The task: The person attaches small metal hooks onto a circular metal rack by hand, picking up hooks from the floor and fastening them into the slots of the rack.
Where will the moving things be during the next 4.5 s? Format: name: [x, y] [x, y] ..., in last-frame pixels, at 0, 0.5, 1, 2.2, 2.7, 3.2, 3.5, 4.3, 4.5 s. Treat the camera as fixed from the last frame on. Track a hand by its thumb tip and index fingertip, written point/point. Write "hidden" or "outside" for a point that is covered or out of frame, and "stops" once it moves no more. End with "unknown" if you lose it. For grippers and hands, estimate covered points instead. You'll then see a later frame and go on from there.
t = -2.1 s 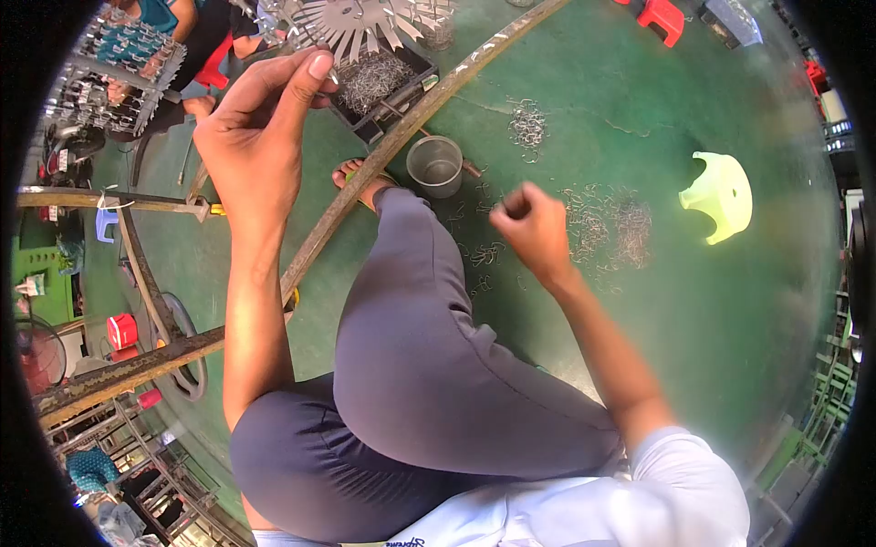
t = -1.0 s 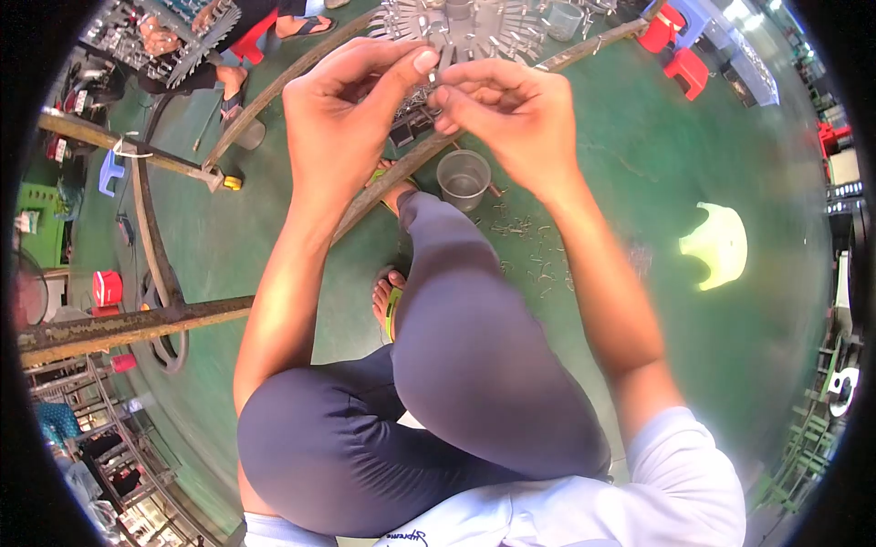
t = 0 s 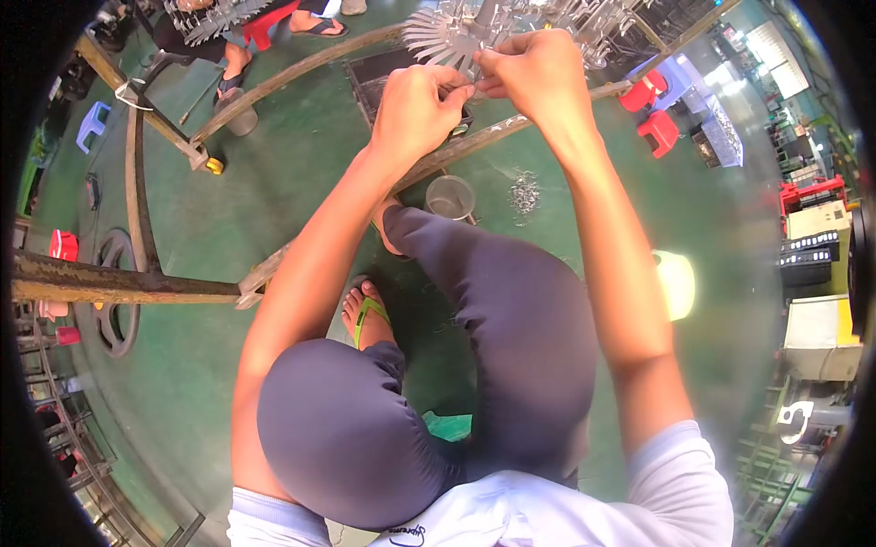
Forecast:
circular spoked metal rack: [460, 33] [478, 30] [491, 42] [498, 58] stops
small metal hook: [475, 79] [494, 57] [516, 76] [523, 102] [525, 98] [538, 90] [532, 98] [542, 105] [537, 105]
left hand: [470, 91]/[471, 81] [456, 56]/[458, 67] [480, 66]/[483, 76] [494, 86]/[501, 92] [489, 83]/[500, 91] [477, 78]/[502, 94] [476, 77]/[502, 95] [469, 80]/[505, 99] [467, 81]/[503, 99]
right hand: [483, 54]/[489, 65] [502, 51]/[504, 59] [525, 69]/[526, 77] [530, 92]/[537, 100] [536, 93]/[540, 101] [545, 82]/[548, 90] [541, 92]/[541, 100] [552, 99]/[553, 105] [544, 102]/[544, 107]

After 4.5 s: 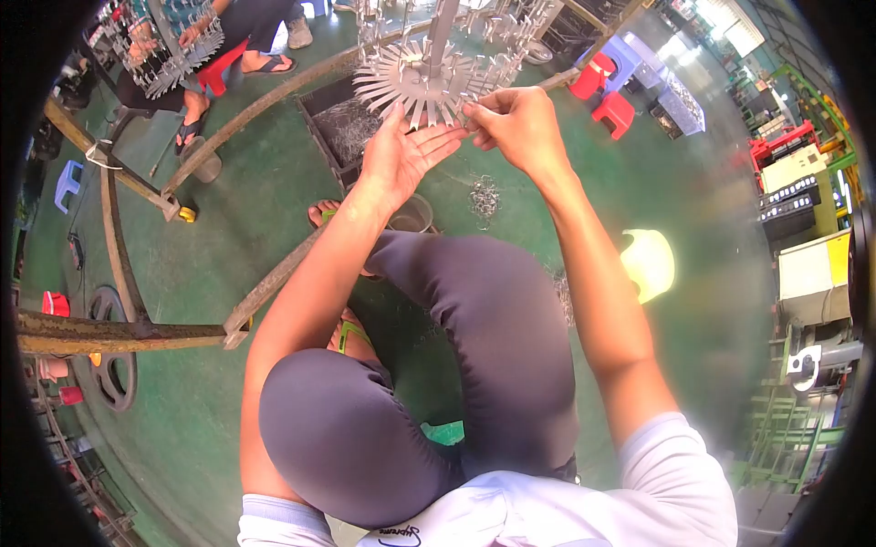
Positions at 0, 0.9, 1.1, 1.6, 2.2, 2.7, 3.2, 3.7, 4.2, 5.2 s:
small metal hook: hidden [463, 136] [472, 142] [463, 178] hidden hidden hidden hidden [448, 176] [438, 168]
left hand: [396, 102]/[435, 112] [394, 115]/[427, 119] [424, 135]/[438, 145] [453, 166]/[447, 144] [410, 167]/[381, 143] [425, 164]/[408, 139] [414, 173]/[401, 158] [405, 189]/[397, 159] [439, 180]/[437, 165] [430, 173]/[423, 163]
right hand: [468, 109]/[471, 113] [475, 128]/[482, 136] [477, 143]/[483, 146] [480, 184]/[472, 179] [482, 328]/[481, 329] [498, 304]/[497, 302] [455, 301]/[457, 297] [478, 296]/[477, 294] [492, 246]/[484, 239] [443, 189]/[444, 182]

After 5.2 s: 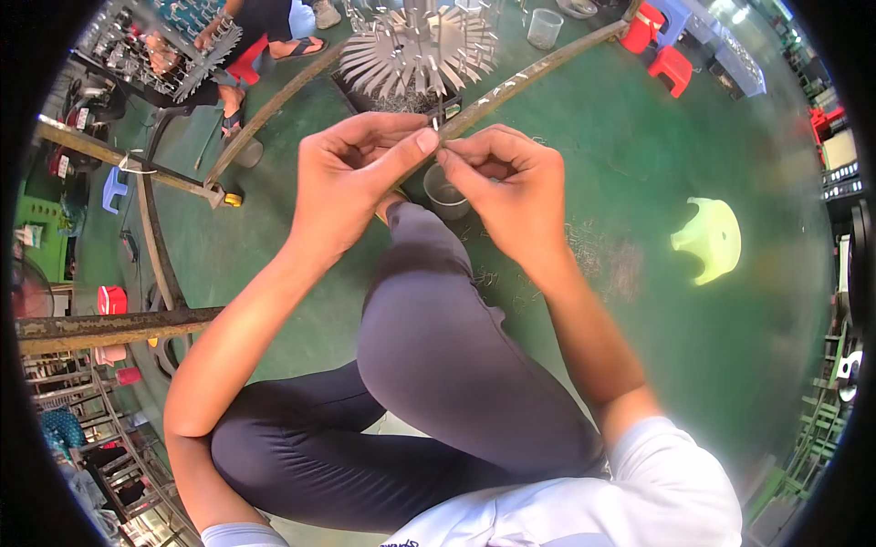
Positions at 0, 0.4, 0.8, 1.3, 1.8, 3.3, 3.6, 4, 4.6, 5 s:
circular spoked metal rack: [415, 57] [415, 57] [415, 57] [415, 57] [385, 38] [390, 47] [387, 55] [412, 45] stops
small metal hook: [438, 134] [449, 132] [442, 108] [439, 72] [428, 65] [419, 81] hidden hidden hidden hidden
left hand: [424, 142]/[421, 131] [440, 152]/[436, 146] [441, 134]/[433, 138] [372, 80]/[402, 92] [364, 74]/[394, 75] [369, 90]/[396, 91] [373, 92]/[400, 94] [340, 109]/[358, 102] [321, 136]/[320, 119] [298, 150]/[294, 134]
right hand: [448, 157]/[450, 149] [455, 139]/[456, 136] [444, 106]/[456, 107] [438, 73]/[452, 73] [429, 60]/[443, 59] [426, 77]/[436, 76] [425, 77]/[443, 77] [367, 119]/[393, 105] [360, 177]/[369, 176] [381, 186]/[375, 185]

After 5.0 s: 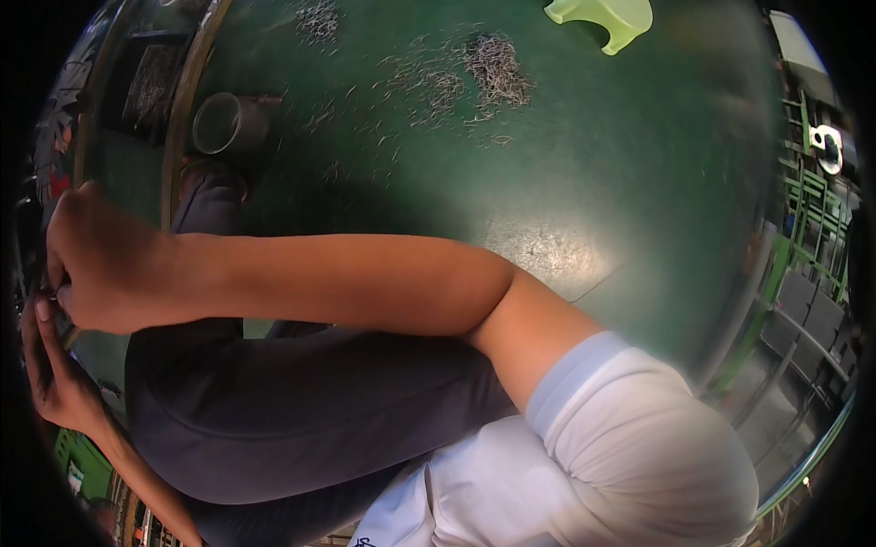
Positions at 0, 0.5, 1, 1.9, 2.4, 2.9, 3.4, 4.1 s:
small metal hook: [52, 293] hidden hidden [46, 248] [46, 249] [50, 200] [46, 172] hidden
left hand: [43, 313]/[39, 295] [46, 315]/[40, 295] [42, 292]/[36, 273] [32, 272]/[36, 243] [34, 274]/[35, 245] [65, 222]/[65, 212] [58, 185]/[59, 181] unknown
right hand: [71, 300]/[74, 293] [409, 166]/[411, 163] [470, 128]/[477, 124] [70, 240]/[55, 240] [69, 246]/[53, 233] [53, 210]/[41, 189] unknown

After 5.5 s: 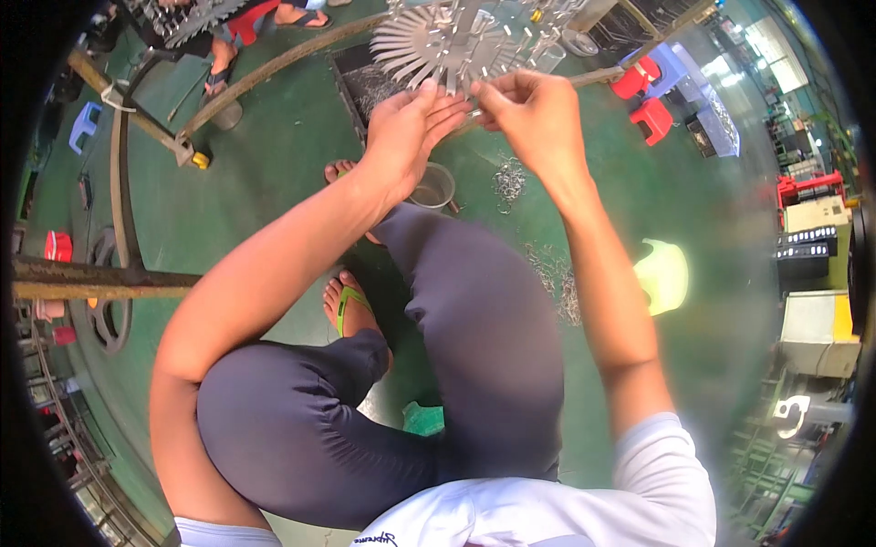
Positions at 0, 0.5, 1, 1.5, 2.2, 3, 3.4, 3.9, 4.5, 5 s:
small metal hook: hidden hidden hidden hidden hidden [477, 92] [487, 121] [475, 135] [438, 107] hidden
left hand: [432, 79]/[448, 92] [429, 78]/[446, 94] [419, 80]/[440, 95] [412, 82]/[431, 96] [412, 78]/[435, 91] [399, 76]/[429, 90] [483, 126]/[477, 98] [473, 126]/[471, 109] [426, 101]/[420, 81] [467, 115]/[475, 114]
right hand: [485, 89]/[488, 92] [477, 86]/[479, 90] [490, 86]/[487, 84] [482, 84]/[482, 91] [488, 91]/[485, 95] [489, 94]/[487, 101] [487, 132]/[492, 127] [481, 148]/[476, 144] [509, 276]/[508, 274] [520, 306]/[519, 305]

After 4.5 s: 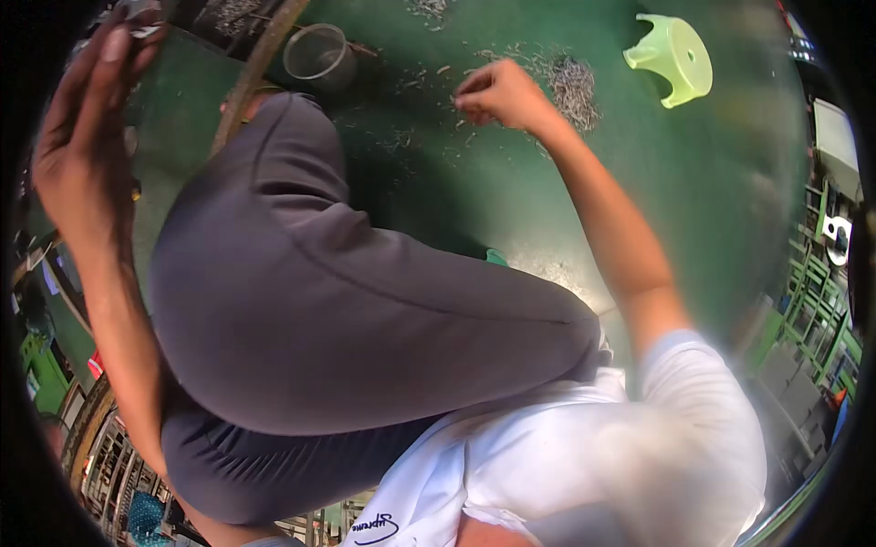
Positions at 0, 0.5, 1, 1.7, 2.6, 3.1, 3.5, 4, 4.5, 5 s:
small metal hook: [145, 25] hidden hidden hidden [164, 21] [167, 13] [186, 2] outside outside outside
left hand: [107, 53]/[113, 32] [121, 25]/[141, 5] [112, 39]/[131, 10] [127, 20]/outside [133, 36]/[143, 10] [139, 29]/[147, 9] [191, 39]/[191, 31] outside/[201, 6] [120, 24]/outside [129, 21]/outside
right hand: [459, 100]/[459, 98] [505, 126]/[504, 126] [506, 150]/[510, 146] [490, 148]/[503, 155] [195, 25]/[180, 10] [197, 26]/[184, 7] [198, 7]/outside outside unknown

